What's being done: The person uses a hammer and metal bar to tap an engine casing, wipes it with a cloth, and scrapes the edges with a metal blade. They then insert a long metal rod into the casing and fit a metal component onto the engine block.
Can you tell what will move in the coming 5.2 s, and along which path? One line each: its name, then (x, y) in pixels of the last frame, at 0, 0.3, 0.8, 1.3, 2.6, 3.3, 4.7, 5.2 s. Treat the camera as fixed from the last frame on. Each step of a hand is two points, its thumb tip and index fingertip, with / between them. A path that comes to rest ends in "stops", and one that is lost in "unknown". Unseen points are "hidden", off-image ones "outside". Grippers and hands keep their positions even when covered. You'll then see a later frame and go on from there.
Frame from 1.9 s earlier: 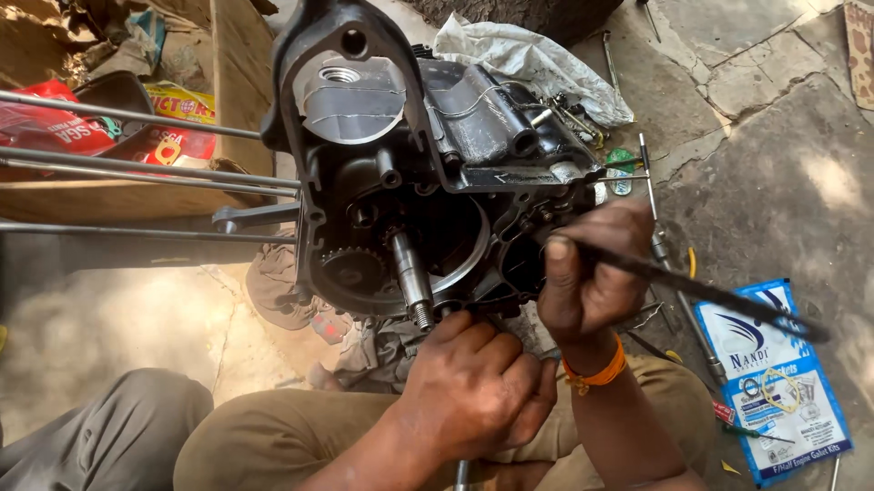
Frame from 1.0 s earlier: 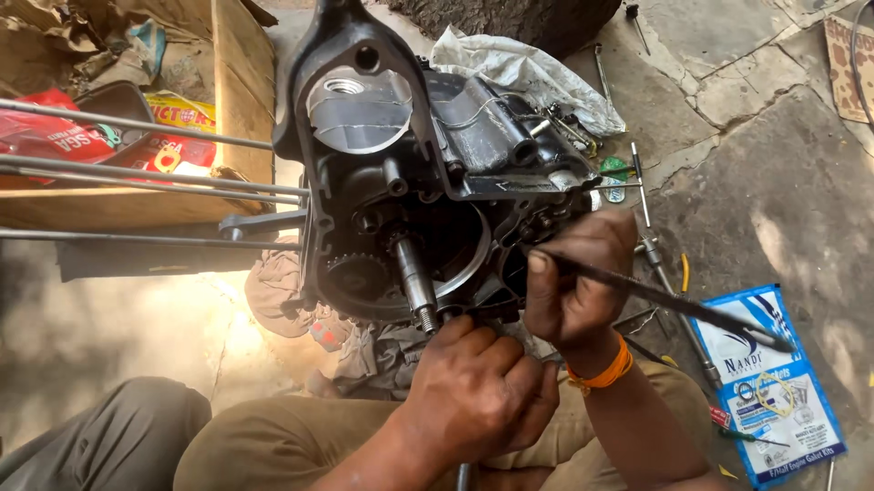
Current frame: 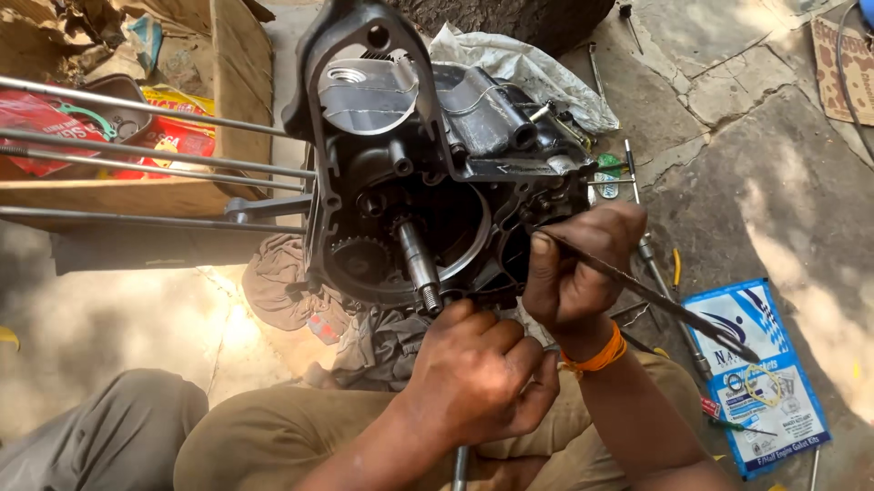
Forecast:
flat dark metal blade: (650, 295) (636, 302) (681, 252) (647, 309) (637, 281) (703, 243) (690, 248) (787, 224)
right hand: (536, 237)/(547, 234) (535, 240)/(545, 242) (543, 232)/(549, 232) (542, 230)/(549, 237) (531, 239)/(541, 236) (561, 227)/(565, 230) (561, 216)/(564, 219) (694, 185)/(684, 197)

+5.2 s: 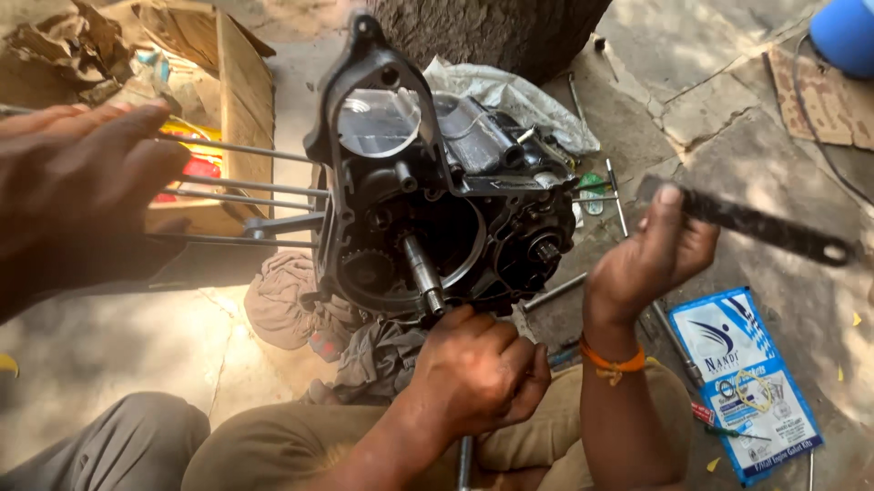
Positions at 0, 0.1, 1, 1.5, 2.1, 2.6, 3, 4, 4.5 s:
flat dark metal blade: (748, 221) (739, 243) hidden hidden (692, 351) (692, 351) hidden hidden hidden
black engine casing: (437, 199) (437, 191) (436, 193) (425, 180) (431, 192) stops
grey wiping cloth: (376, 361) (376, 361) (376, 361) (598, 182) (586, 472) (479, 458) (553, 454) outside outside
long silver T-handle socket wrench: (587, 199) (587, 199) (587, 199) (587, 199) (587, 199) (587, 199) (543, 195) (582, 304) outside
left hand: (539, 352)/(513, 364) (536, 355)/(511, 365) (535, 354)/(510, 364) (528, 379)/(516, 350) outside/(487, 411) (470, 384)/(452, 358) (518, 398)/(510, 394) (483, 369)/(478, 368) (598, 456)/(570, 401)
right hand: (663, 188)/(655, 200) (646, 216)/(641, 220) (449, 370)/(454, 350) (505, 245)/(558, 192) (564, 432)/(561, 417) outside/(476, 480) (588, 205)/(594, 189) (647, 350)/(624, 334) outside/(802, 444)

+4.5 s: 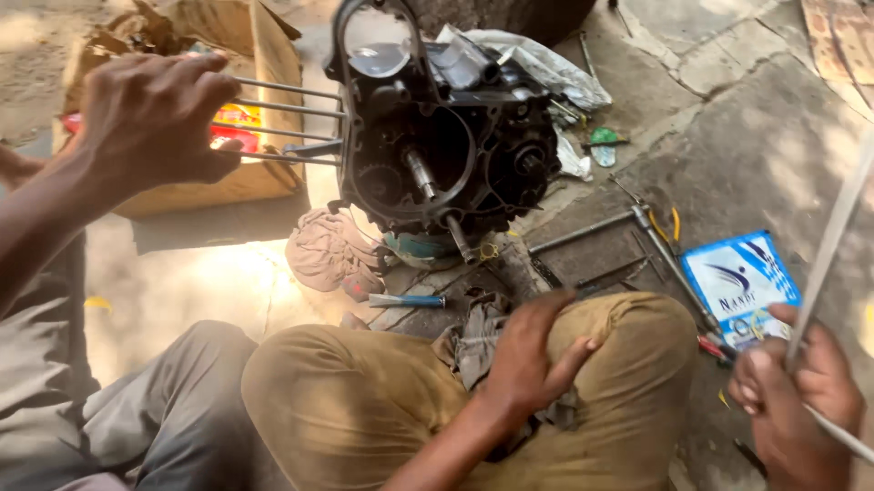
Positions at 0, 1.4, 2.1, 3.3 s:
long silver T-handle socket wrench: (833, 232) (667, 227) (677, 209) (691, 218)
left hand: (586, 339)/(562, 301) (590, 194)/(577, 149) (512, 184)/(546, 174) (527, 174)/(561, 177)
right hand: (758, 367)/(771, 323) (796, 321)/(772, 265) (793, 269)/(787, 236) (800, 341)/(820, 306)

